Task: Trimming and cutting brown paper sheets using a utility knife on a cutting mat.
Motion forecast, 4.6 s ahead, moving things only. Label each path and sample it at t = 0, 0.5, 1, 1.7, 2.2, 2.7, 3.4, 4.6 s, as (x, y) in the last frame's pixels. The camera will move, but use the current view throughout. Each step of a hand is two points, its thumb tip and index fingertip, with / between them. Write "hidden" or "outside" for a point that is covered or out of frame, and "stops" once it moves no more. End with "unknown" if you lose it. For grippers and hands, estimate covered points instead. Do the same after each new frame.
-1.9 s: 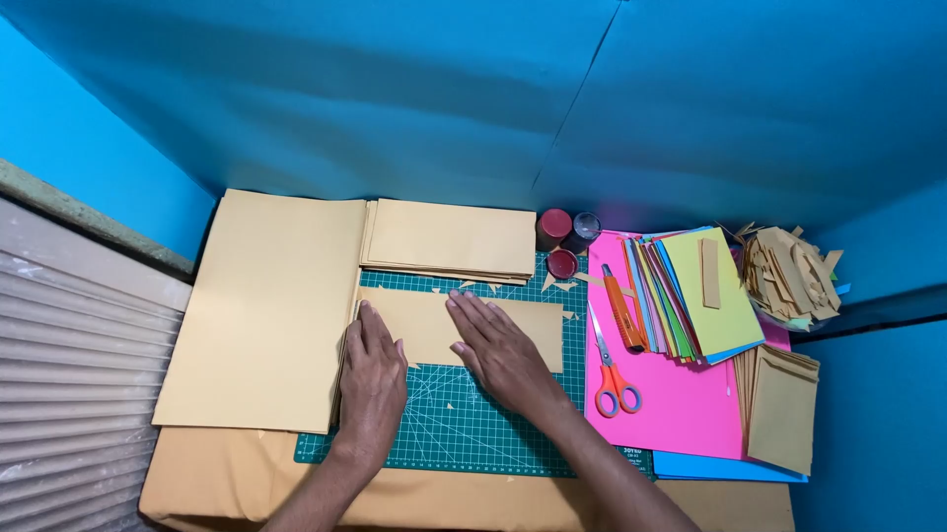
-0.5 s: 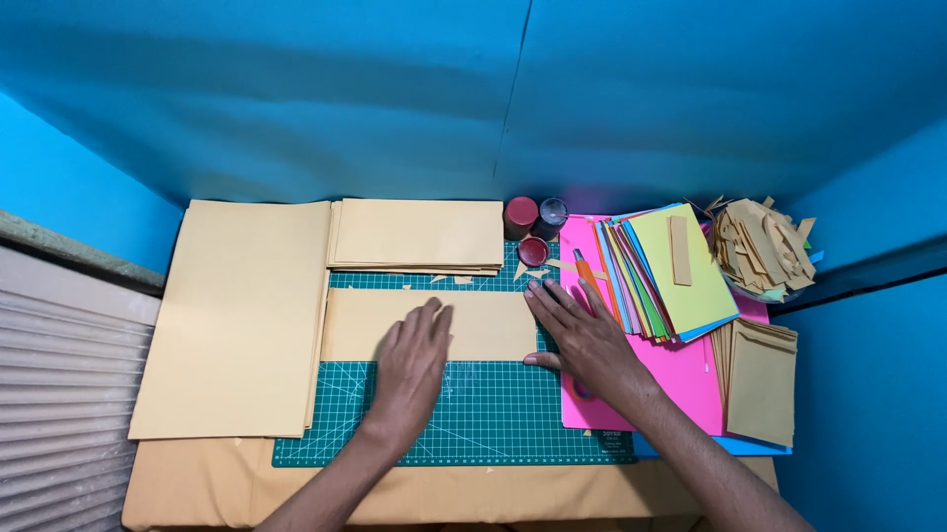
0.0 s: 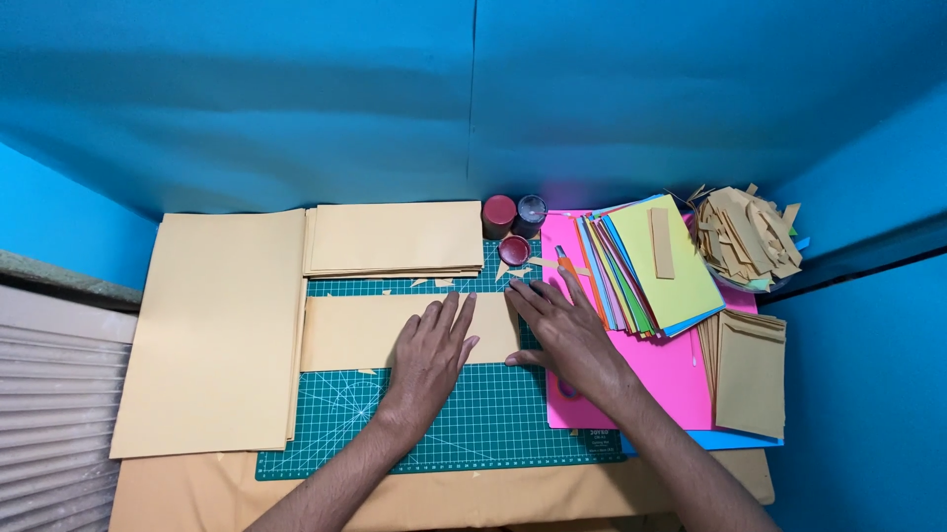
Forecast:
long brown paper envelope: (411, 331) (411, 331) (410, 330) (394, 332) stops
left hand: (478, 338)/(473, 300) (478, 338)/(468, 302) (478, 339)/(470, 302) (470, 339)/(465, 295) (466, 328)/(471, 293) (482, 300)/(461, 301) (477, 300)/(456, 291) (467, 296)/(461, 295)
right hand: (504, 360)/(502, 293) (489, 318)/(498, 289) (499, 315)/(515, 294) (469, 355)/(483, 324) (474, 361)/(481, 328) (457, 360)/(463, 335) (473, 363)/(473, 339) (466, 366)/(467, 350)

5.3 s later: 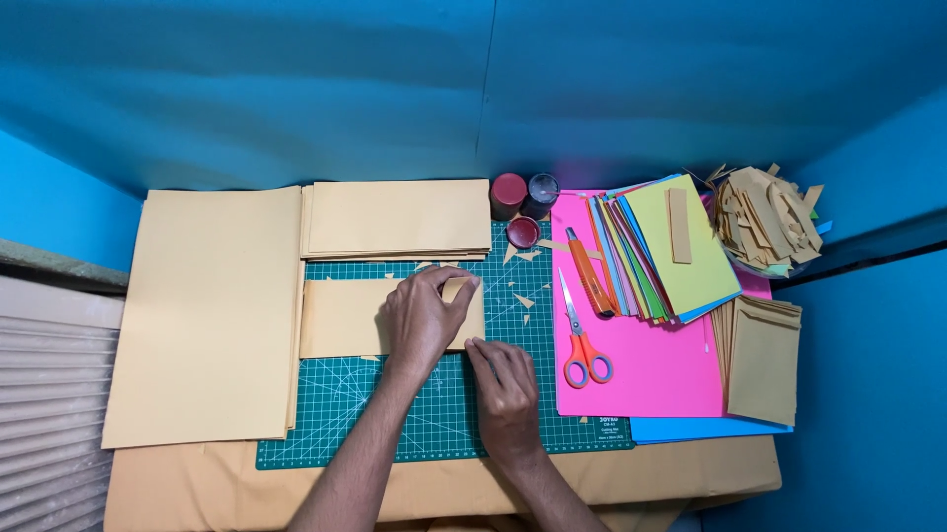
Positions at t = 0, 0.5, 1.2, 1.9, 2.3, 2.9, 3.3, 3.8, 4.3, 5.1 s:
left hand: (475, 279)/(467, 277) (475, 278)/(466, 278) (476, 278)/(467, 276) (474, 278)/(469, 278) (480, 280)/(467, 274) (479, 278)/(471, 280) (479, 279)/(471, 278) (478, 281)/(472, 279) (478, 279)/(473, 280) (491, 308)/(468, 277)
right hand: (471, 361)/(470, 342) (474, 364)/(469, 342) (474, 364)/(468, 343) (471, 365)/(465, 344) (472, 365)/(466, 343) (474, 364)/(466, 342) (479, 367)/(466, 343) (479, 383)/(462, 343) (453, 390)/(465, 346) (439, 406)/(464, 347)

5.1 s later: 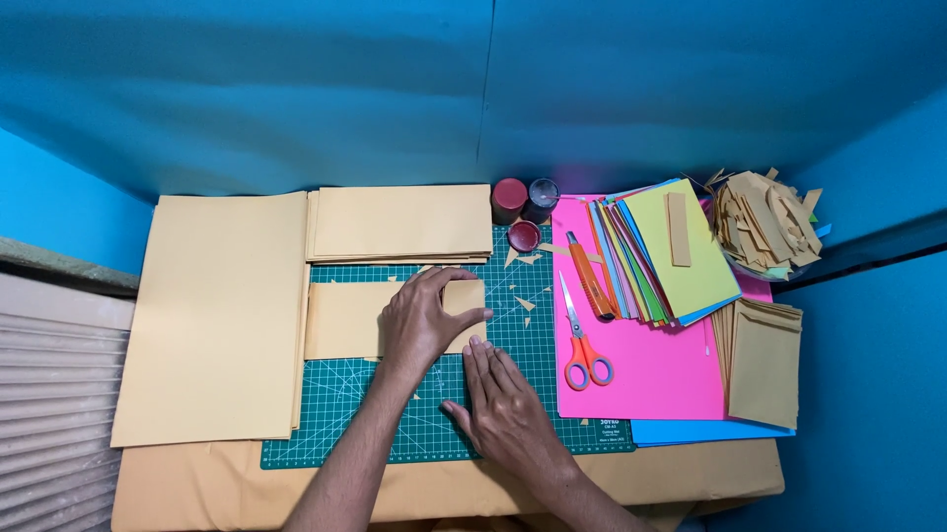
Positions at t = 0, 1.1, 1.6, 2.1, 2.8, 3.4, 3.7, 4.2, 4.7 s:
left hand: (492, 311)/(469, 281) (484, 284)/(471, 281) (493, 311)/(469, 276) (457, 294)/(456, 272) (464, 351)/(460, 289) (460, 350)/(457, 289) (457, 356)/(457, 288) (440, 367)/(433, 317) (439, 347)/(441, 322)
right hand: (441, 407)/(465, 350) (435, 415)/(465, 351) (429, 421)/(465, 352) (427, 422)/(463, 350) (427, 419)/(464, 349) (433, 412)/(461, 350) (444, 403)/(462, 349) (470, 360)/(466, 336) (467, 350)/(481, 315)

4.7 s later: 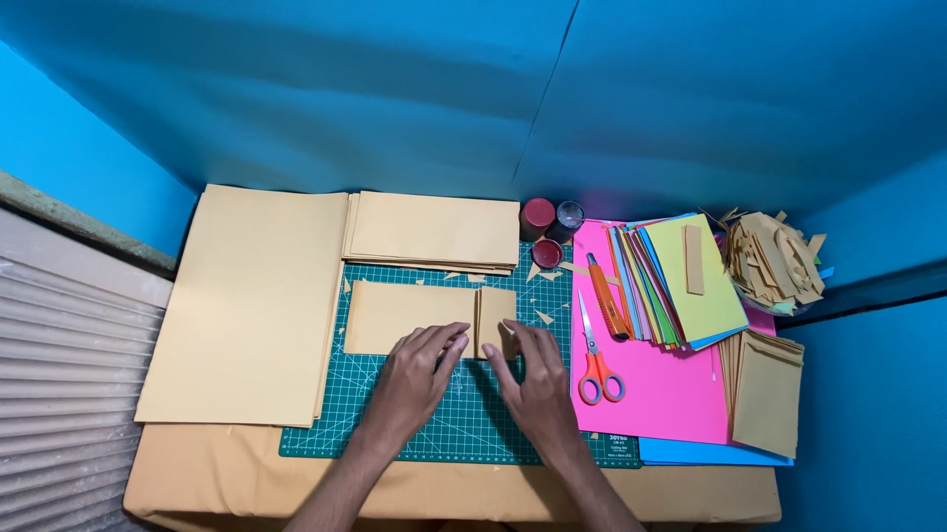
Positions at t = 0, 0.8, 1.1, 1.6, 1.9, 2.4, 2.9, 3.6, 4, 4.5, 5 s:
long brown paper envelope: (432, 321) (471, 326) (510, 387) (483, 396) (489, 398) (491, 405) (493, 412) stops
left hand: (465, 348)/(466, 325) (449, 322)/(453, 292) (459, 328)/(459, 291) (465, 303)/(473, 278) (463, 295)/(471, 284) (463, 303)/(470, 292) (462, 319)/(477, 313) (458, 326)/(468, 324) (454, 330)/(468, 326) (451, 330)/(464, 329) (451, 332)/(463, 332)
right hand: (489, 354)/(505, 322) (552, 311)/(556, 292) (559, 305)/(557, 279) (516, 310)/(518, 291) (513, 298)/(508, 285) (516, 307)/(506, 297) (530, 319)/(517, 315) (529, 330)/(522, 326) (526, 332)/(520, 326) (528, 331)/(521, 324) (526, 336)/(525, 334)

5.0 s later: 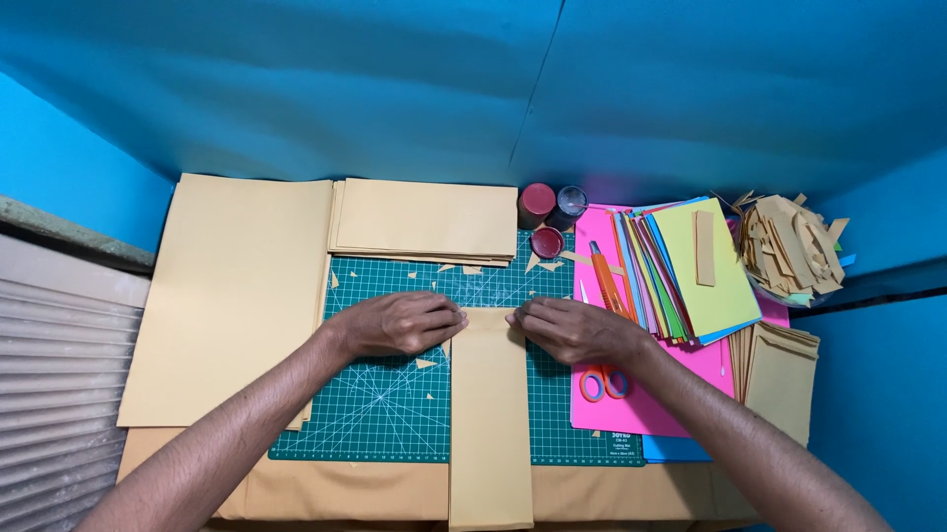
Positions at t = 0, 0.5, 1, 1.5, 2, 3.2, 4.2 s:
left hand: (445, 330)/(457, 330) (442, 330)/(456, 329) (481, 340)/(483, 324) (473, 347)/(482, 323) (473, 358)/(483, 325) (471, 358)/(484, 317) (464, 359)/(468, 322)
right hand: (524, 334)/(523, 331) (526, 333)/(525, 328) (533, 335)/(525, 328) (542, 340)/(514, 325) (548, 346)/(512, 325) stops

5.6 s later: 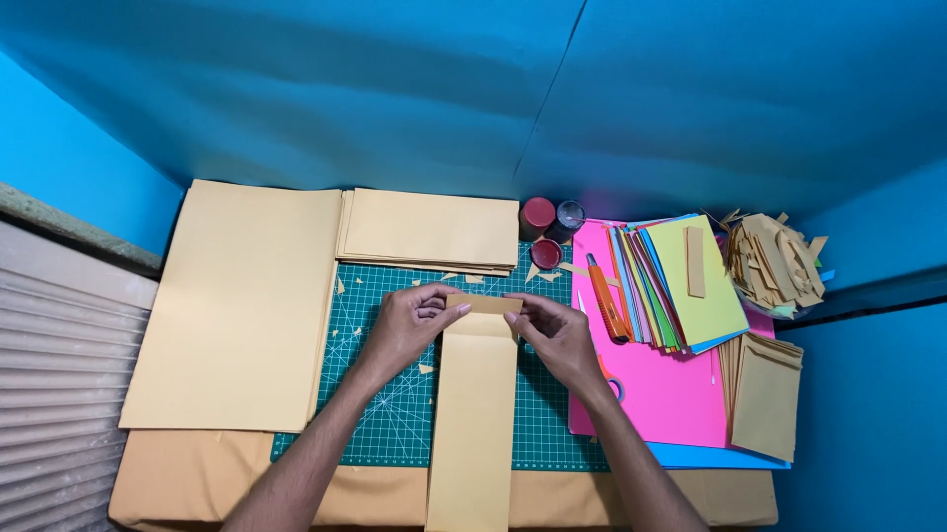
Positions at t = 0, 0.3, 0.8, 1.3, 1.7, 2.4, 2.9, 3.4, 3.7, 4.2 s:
long brown paper envelope: (475, 414) (465, 410) (417, 394) (417, 391) stops
orange utility knife: (608, 300) (608, 300) (608, 300) (593, 315) (560, 301) (561, 290) (552, 294) (566, 292) stops
left hand: (459, 310)/(460, 295) (464, 317)/(465, 292) (444, 306)/(457, 287) (462, 323)/(468, 282) (489, 360)/(495, 296) (487, 365)/(498, 307) (481, 364)/(494, 303) stops
right hand: (508, 318)/(505, 295) (516, 319)/(513, 297) (605, 307)/(615, 285) (602, 318)/(574, 314) (555, 322)/(552, 289) (556, 314)/(555, 283) (557, 317)/(539, 291) (566, 312)/(548, 302) (574, 315)/(561, 330) (576, 314)/(552, 294)

